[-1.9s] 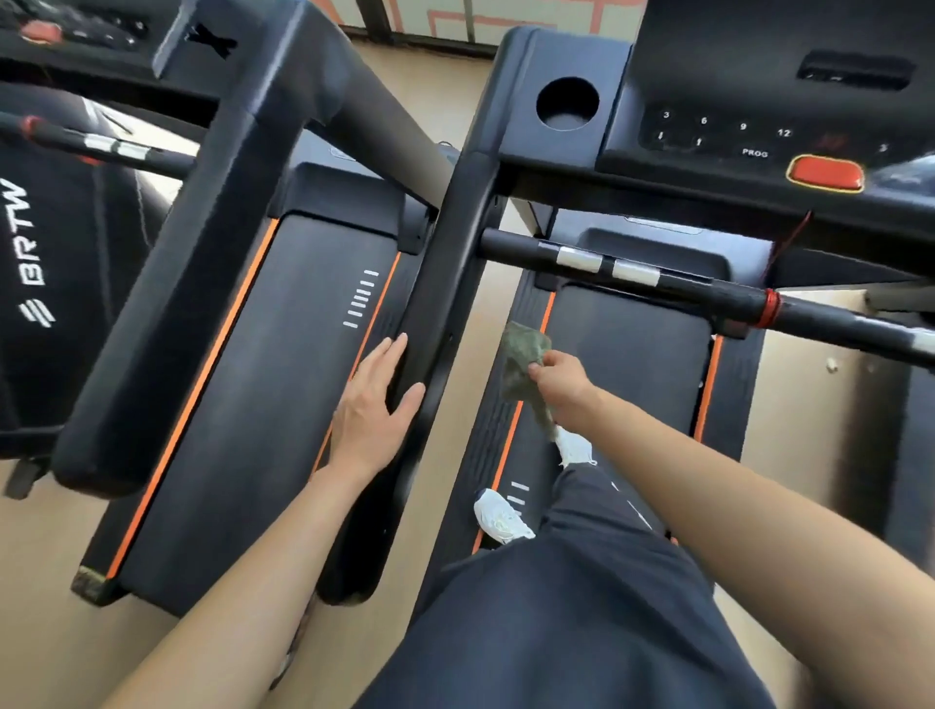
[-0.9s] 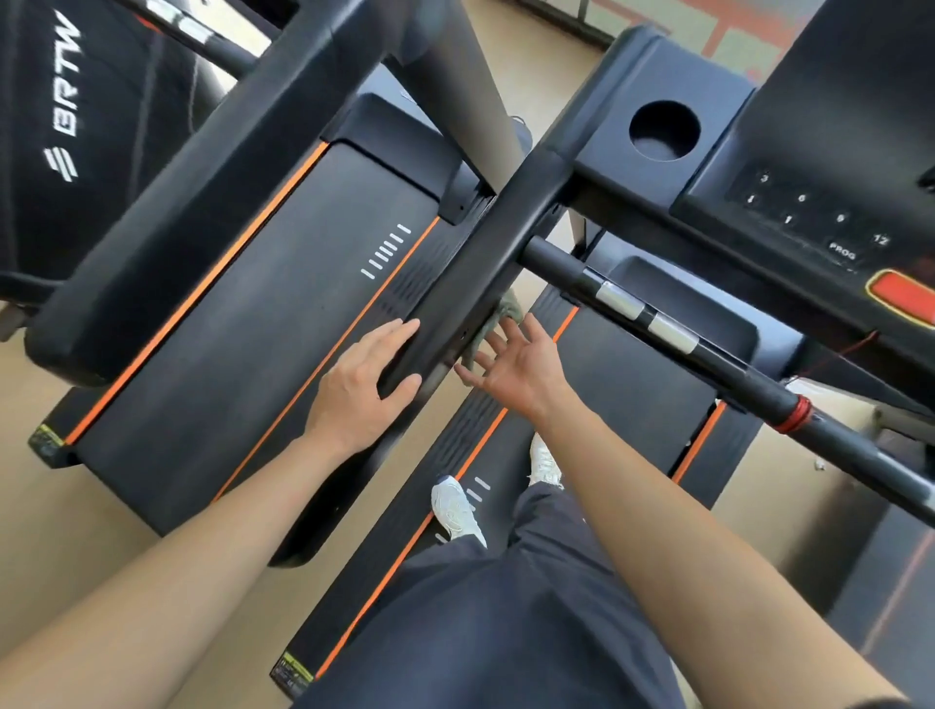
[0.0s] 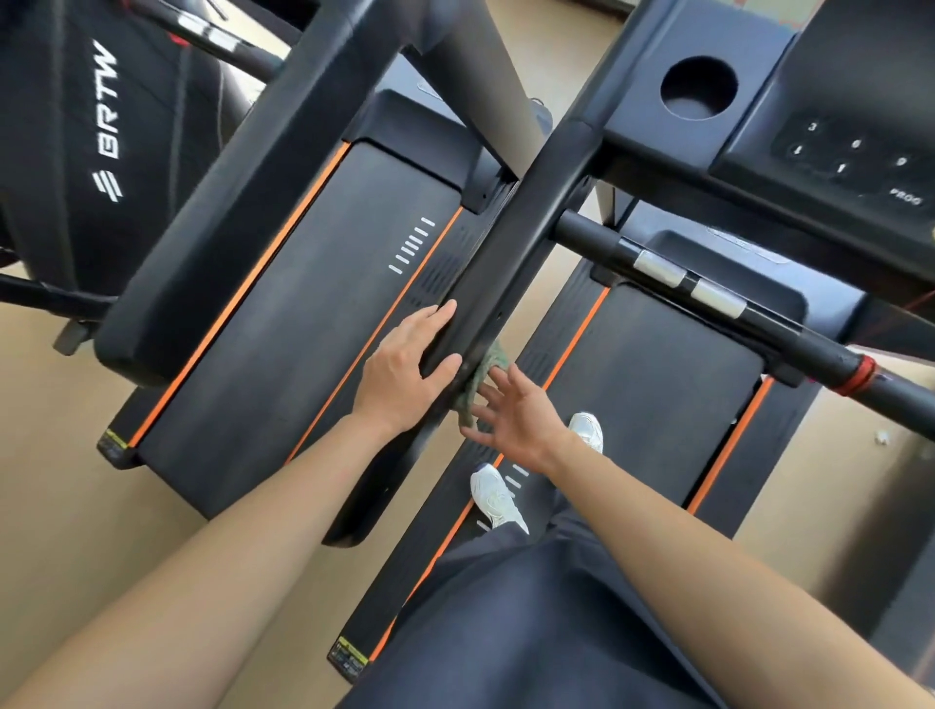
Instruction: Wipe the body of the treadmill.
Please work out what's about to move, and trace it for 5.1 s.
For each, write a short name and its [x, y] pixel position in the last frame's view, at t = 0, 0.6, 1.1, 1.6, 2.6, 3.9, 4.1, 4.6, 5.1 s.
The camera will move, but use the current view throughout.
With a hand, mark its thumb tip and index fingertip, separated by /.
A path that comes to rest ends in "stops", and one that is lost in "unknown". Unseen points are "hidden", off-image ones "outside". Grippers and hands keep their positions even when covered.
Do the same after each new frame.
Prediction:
green cleaning cloth: [482, 380] [426, 463] [395, 507] [466, 398] [438, 339] [537, 299] [581, 299] [608, 276] [625, 248]
left hand: [452, 353]/[448, 302] [368, 435]/[364, 410] [359, 447]/[357, 428] [363, 437]/[361, 417] [391, 407]/[378, 401] [503, 283]/[508, 265] [550, 255]/[567, 245] [626, 223]/[639, 230] [594, 179]/[600, 178]
right hand: [506, 363]/[471, 363] [453, 432]/[424, 443] [429, 474]/[395, 492] [491, 385]/[462, 382] [438, 402]/[433, 366] [561, 297]/[556, 286] [598, 329]/[576, 305] [630, 294]/[620, 238] [688, 267]/[688, 241]

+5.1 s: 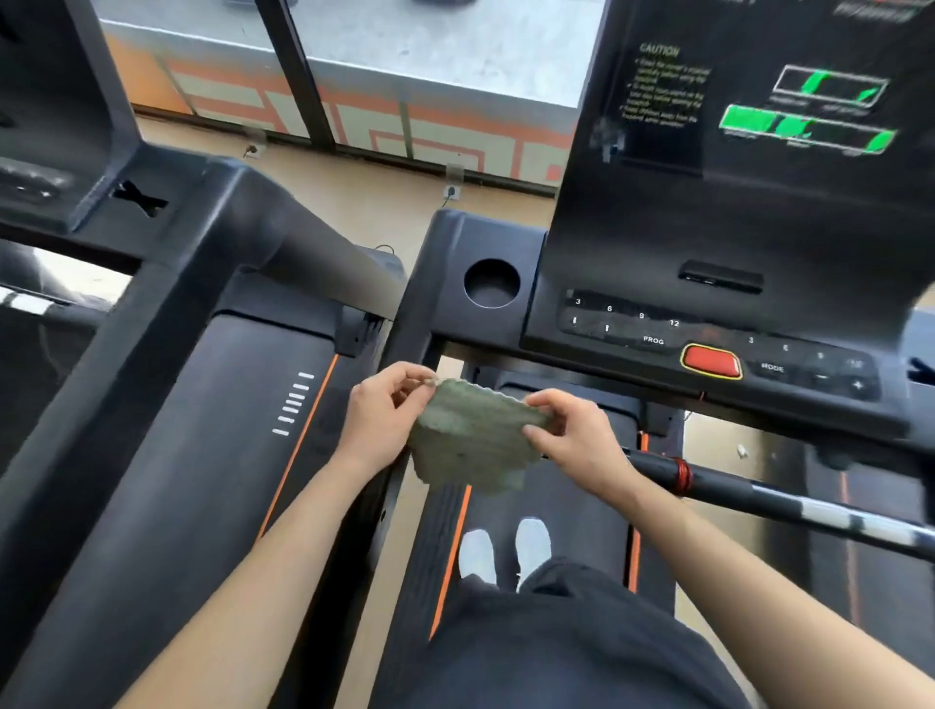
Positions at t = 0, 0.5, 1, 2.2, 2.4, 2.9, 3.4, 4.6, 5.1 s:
green cleaning cloth: [473, 434] [465, 421] [510, 434] [564, 450] [537, 441] [480, 424] [461, 422] [641, 459] [751, 504]
left hand: [429, 386]/[434, 384] [443, 435]/[453, 389] [485, 450]/[481, 417] [533, 459]/[538, 419] [498, 456]/[507, 408] [480, 437]/[492, 434] [422, 414]/[430, 410] [645, 483]/[651, 478] [750, 488]/[740, 486]
right hand: [529, 434]/[521, 414] [472, 446]/[475, 388] [558, 485]/[551, 453] [589, 476]/[592, 441] [559, 471]/[561, 431] [497, 430]/[481, 404] [437, 411]/[424, 393] [662, 479]/[644, 472] [749, 541]/[764, 522]

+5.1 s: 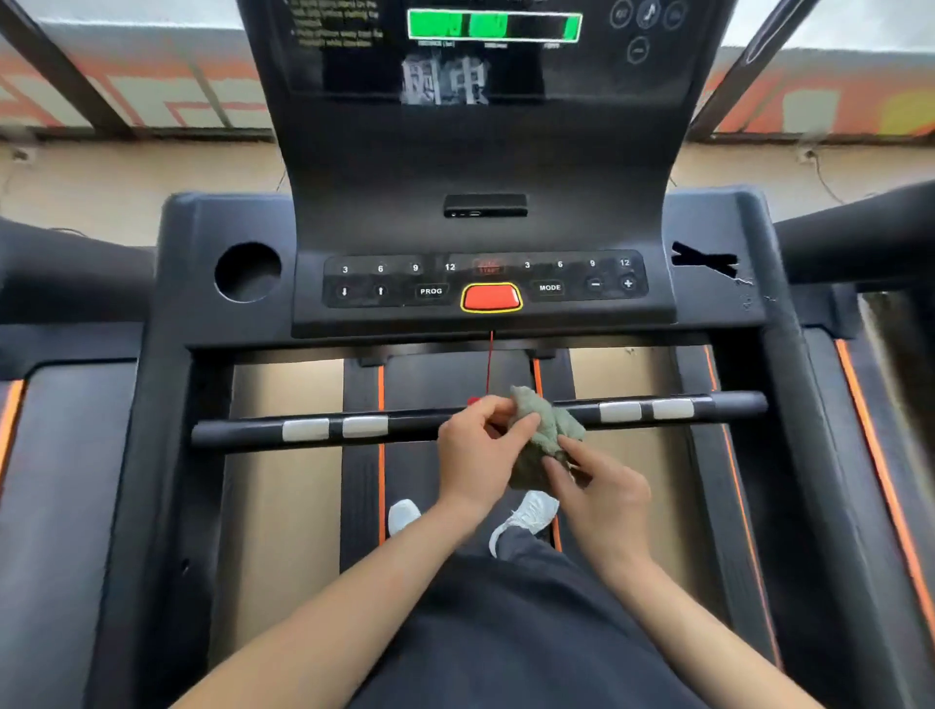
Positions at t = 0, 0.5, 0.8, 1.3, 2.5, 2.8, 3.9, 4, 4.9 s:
green cleaning cloth: [541, 430] [552, 418] [531, 419] [563, 417] [743, 406] [708, 411] [557, 416] [571, 416] [735, 420]
left hand: [533, 417]/[524, 418] [536, 415]/[537, 397] [506, 422]/[510, 397] [558, 419]/[551, 412] [751, 410]/[746, 393] [705, 415]/[711, 400] [530, 413]/[519, 410] [543, 409]/[532, 411] [727, 402]/[727, 394]
right hand: [548, 464]/[559, 441] [548, 429]/[545, 425] [513, 422]/[505, 421] [564, 417]/[553, 413] [736, 421]/[726, 409] [691, 421]/[690, 406] [555, 421]/[547, 415] [570, 419]/[569, 413] [788, 422]/[791, 431]

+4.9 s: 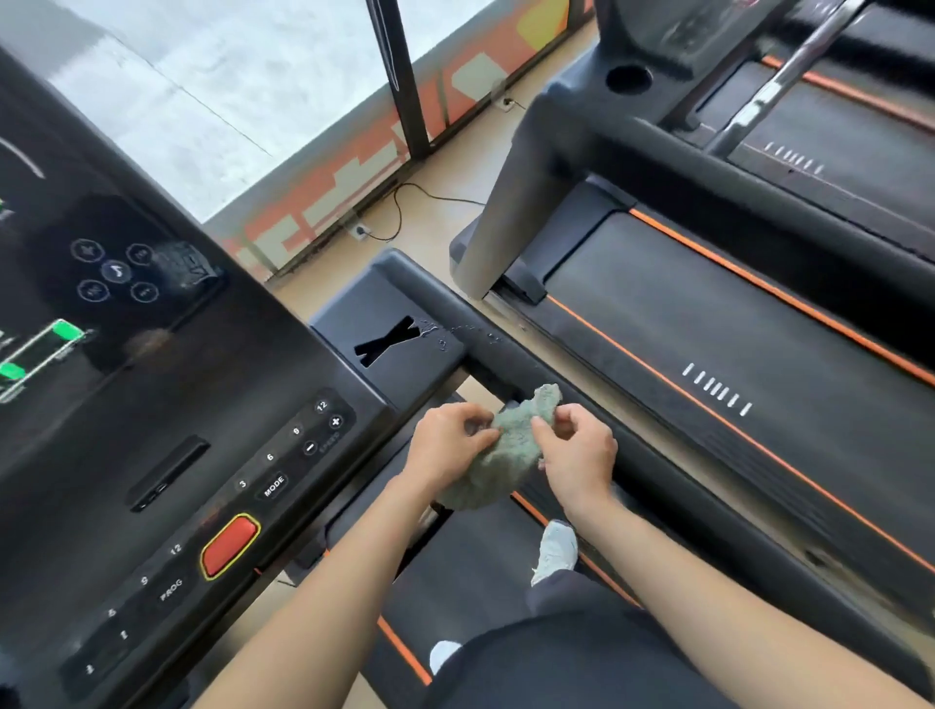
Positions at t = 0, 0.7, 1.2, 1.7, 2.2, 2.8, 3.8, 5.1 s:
green cleaning cloth: [505, 447] [531, 384] [474, 345] [401, 289] [385, 296] [402, 317] [406, 308] [518, 373]
left hand: [494, 433]/[492, 423] [534, 385]/[544, 357] [494, 353]/[498, 317] [420, 294]/[406, 254] [405, 331]/[373, 296] [414, 349]/[376, 320] [417, 340]/[382, 302] [510, 400]/[536, 353]
right hand: [534, 419]/[541, 426] [555, 417]/[563, 375] [497, 367]/[506, 309] [425, 308]/[416, 257] [408, 330]/[398, 293] [420, 351]/[420, 318] [425, 347]/[427, 303] [519, 403]/[547, 355]

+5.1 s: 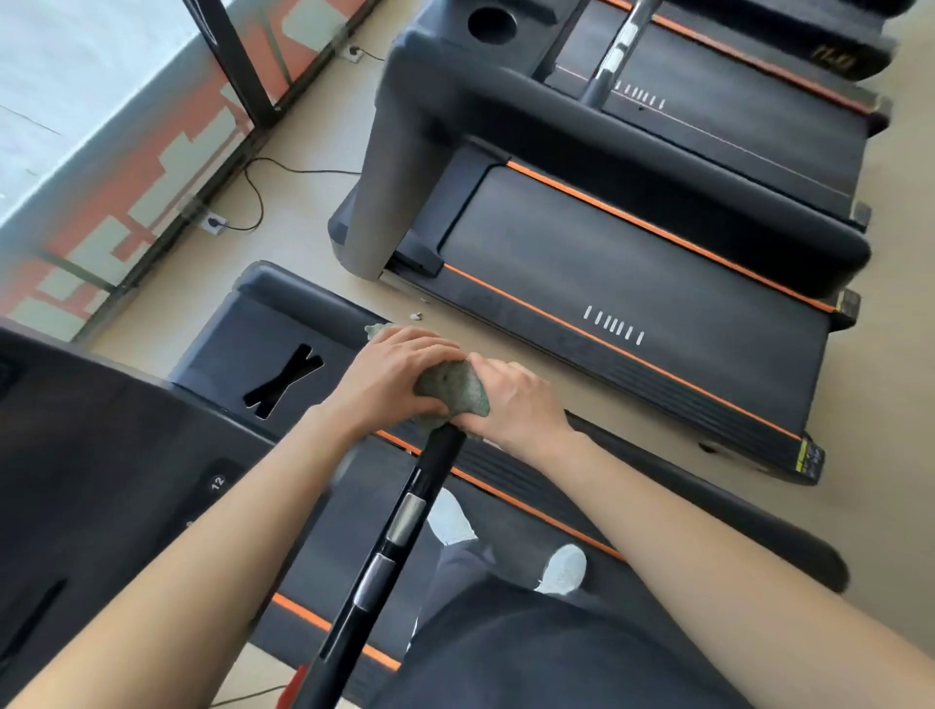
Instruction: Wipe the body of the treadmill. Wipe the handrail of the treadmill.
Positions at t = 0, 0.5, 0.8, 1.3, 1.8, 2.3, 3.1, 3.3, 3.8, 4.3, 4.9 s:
green cleaning cloth: [446, 383] [583, 453] [666, 496] [789, 559] [814, 583] [830, 590] [773, 546] [780, 551] [733, 520] [638, 468] [505, 401]
left hand: [444, 415]/[460, 357] [583, 482]/[590, 424] [660, 525]/[672, 466] [782, 574]/[794, 529] [852, 590]/[850, 556] [860, 591]/[837, 571] [776, 530]/[749, 510] [773, 523]/[763, 513] [716, 490]/[712, 486] [622, 445]/[624, 441] [484, 376]/[495, 374]
right hand: [454, 415]/[472, 354] [592, 483]/[605, 418] [669, 531]/[691, 465] [789, 583]/[811, 525] [817, 608]/[824, 564] [843, 604]/[828, 572] [797, 539]/[781, 513] [802, 530]/[782, 522] [743, 497]/[725, 491] [651, 455]/[634, 448] [514, 385]/[499, 383]

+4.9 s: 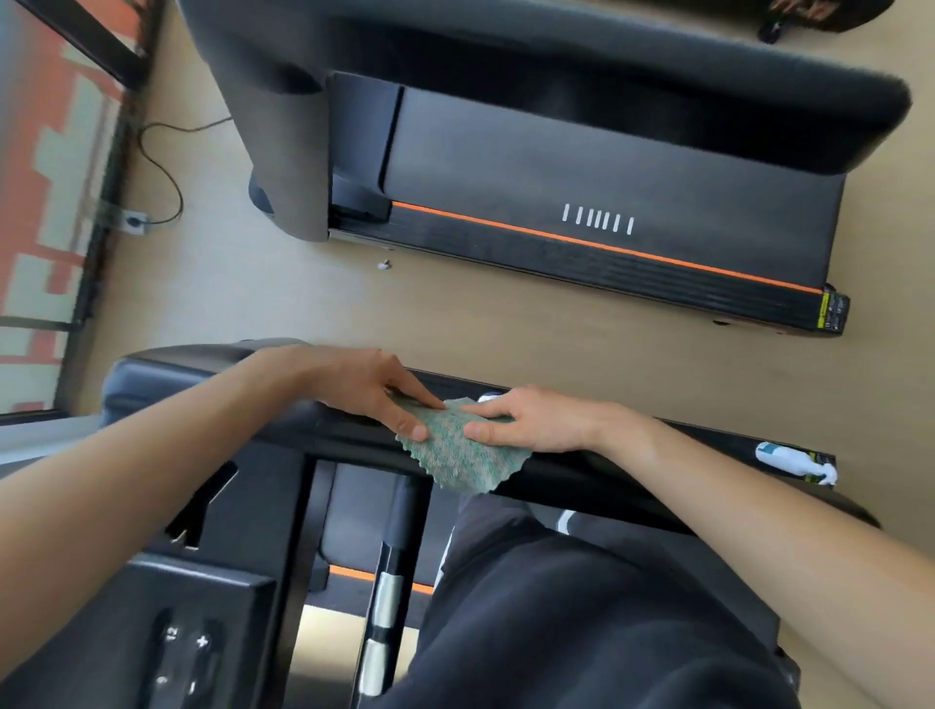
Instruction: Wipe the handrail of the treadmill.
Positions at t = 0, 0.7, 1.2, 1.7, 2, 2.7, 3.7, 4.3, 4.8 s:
green cleaning cloth: [462, 444] [377, 430] [527, 471] [744, 522] [826, 540] [763, 534] [476, 483] [517, 492] [707, 523]
left hand: [426, 432]/[446, 408] [349, 423]/[369, 386] [509, 487]/[514, 417] [741, 527]/[706, 473] [808, 549]/[795, 504] [734, 559]/[724, 535] [514, 501]/[459, 479] [550, 506]/[496, 485] [742, 548]/[665, 519]
right hand: [465, 430]/[454, 414] [371, 429]/[377, 401] [545, 477]/[527, 419] [759, 546]/[743, 469] [839, 571]/[848, 498] [802, 546]/[794, 512] [537, 507]/[476, 491] [569, 518]/[513, 502] [759, 548]/[711, 520]

